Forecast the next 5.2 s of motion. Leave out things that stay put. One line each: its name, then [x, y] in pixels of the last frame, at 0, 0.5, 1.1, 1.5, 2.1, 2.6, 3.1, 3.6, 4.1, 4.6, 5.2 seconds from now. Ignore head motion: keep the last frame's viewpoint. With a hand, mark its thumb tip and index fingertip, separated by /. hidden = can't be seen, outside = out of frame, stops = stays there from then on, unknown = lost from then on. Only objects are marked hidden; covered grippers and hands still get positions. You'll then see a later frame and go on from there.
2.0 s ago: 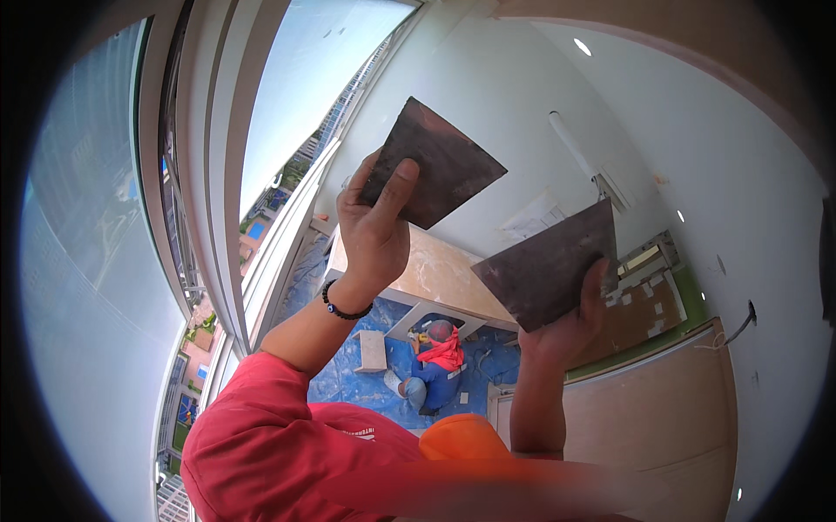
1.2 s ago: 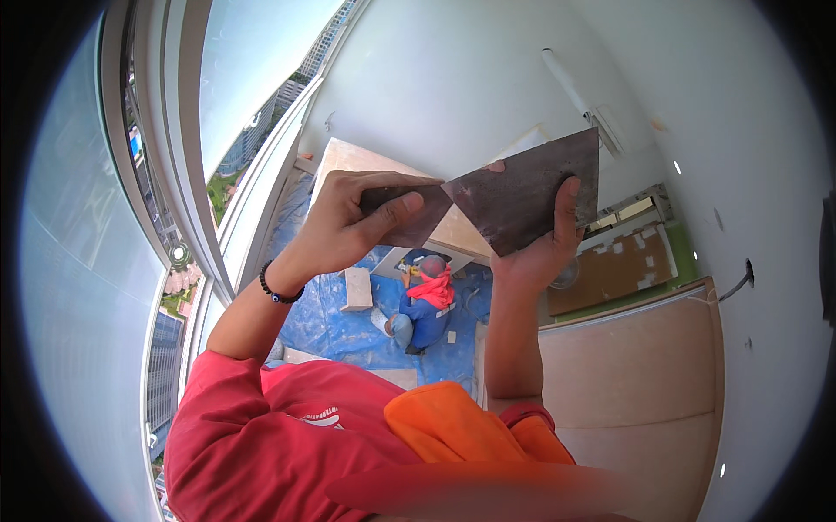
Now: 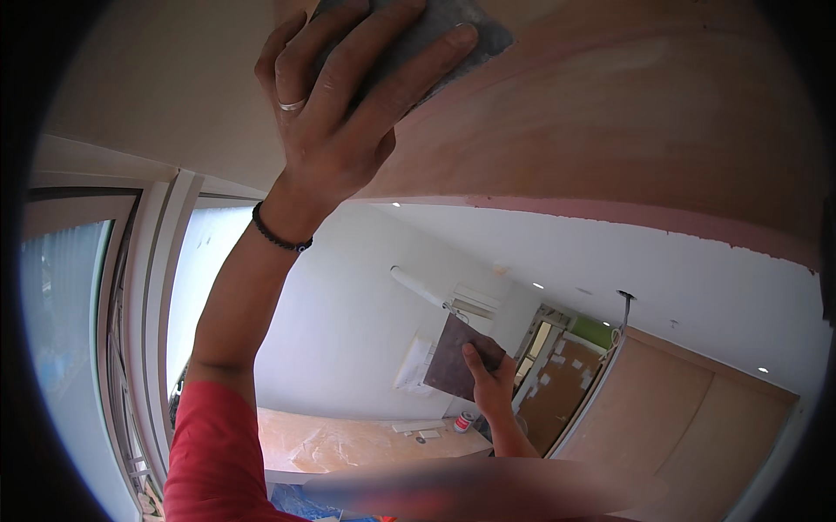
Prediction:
small metal putty scraper: [415, 39] [413, 47] [332, 125] [330, 157] [375, 150] hidden hidden hidden hidden [308, 423] [335, 489]
large metal putty scraper: [461, 359] [463, 361] [483, 388] [493, 405] [487, 399] [487, 401] [500, 407] [500, 409] [484, 405] [379, 453] [347, 496]
left hand: [392, 71]/[454, 48] [388, 53]/[439, 35] [323, 144]/[358, 127] [315, 146]/[323, 129] [366, 120]/[387, 122] [359, 132]/[381, 131] [349, 124]/[367, 118] [344, 119]/[364, 113] [313, 124]/[328, 114] [305, 426]/[301, 411] [330, 487]/[329, 469]
right hand: [466, 348]/[465, 343] [470, 350]/[468, 346] [492, 373]/[491, 371] [503, 391]/[507, 390] [497, 383]/[507, 380] [496, 385]/[508, 385] [512, 391]/[517, 388] [510, 392]/[520, 391] [492, 388]/[499, 387] [384, 450]/[384, 442] [345, 504]/[340, 486]

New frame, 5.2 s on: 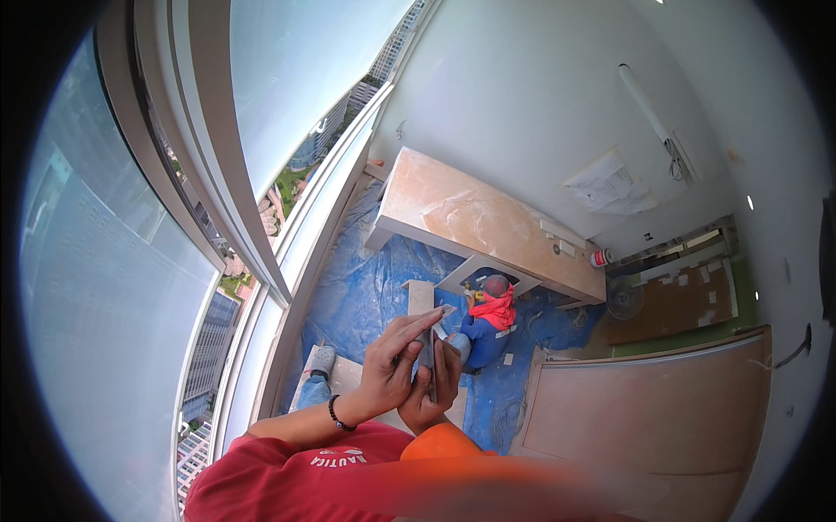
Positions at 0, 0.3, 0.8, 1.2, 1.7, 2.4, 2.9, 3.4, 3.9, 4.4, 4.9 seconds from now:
small metal putty scraper: [425, 346] [441, 365] [482, 384] [473, 396] [518, 410] [545, 474] [525, 435] [471, 400] [484, 421] [452, 353] [437, 362]
large metal putty scraper: [435, 359] [455, 382] [474, 419] [522, 428] [574, 432] [505, 477] [502, 460] [504, 433] [499, 407] [490, 412] [449, 419]
left hand: [421, 339]/[435, 312] [431, 384]/[446, 362] [450, 423]/[460, 364] [456, 421]/[462, 381] [513, 427]/[514, 392] [525, 482]/[546, 484] [544, 421]/[536, 416] [480, 400]/[478, 382] [463, 429]/[493, 423] [451, 351]/[452, 334] [431, 373]/[440, 374]
right hand: [425, 368]/[435, 340] [459, 380]/[469, 351] [447, 430]/[472, 414] [492, 442]/[527, 432] [553, 442]/[585, 433] [528, 454]/[520, 441] [521, 459]/[509, 444] [524, 432]/[518, 426] [513, 408]/[503, 400] [501, 413]/[500, 400] [441, 429]/[451, 421]

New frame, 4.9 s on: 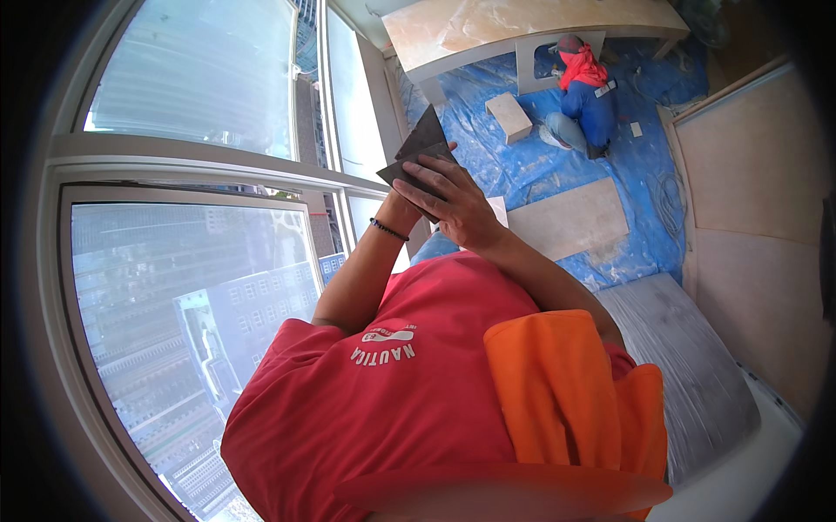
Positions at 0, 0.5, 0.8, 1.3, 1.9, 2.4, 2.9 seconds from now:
small metal putty scraper: [426, 138] [418, 162] [437, 199] [386, 190] [357, 235] [515, 289] [527, 311]
large metal putty scraper: [415, 180] [498, 156] [498, 167] [516, 184] [487, 56] [588, 149] [545, 140]
left hand: [424, 152]/[443, 149] [398, 153]/[414, 157] [449, 185]/[439, 175] [380, 183]/[382, 188] [350, 231]/[350, 233] [505, 296]/[508, 296] [516, 317]/[519, 316]
right hand: [430, 199]/[403, 179] [514, 148]/[512, 133] [493, 155]/[476, 162] [509, 180]/[495, 186] [492, 67]/[482, 74] [572, 136]/[573, 146] [533, 130]/[538, 140]

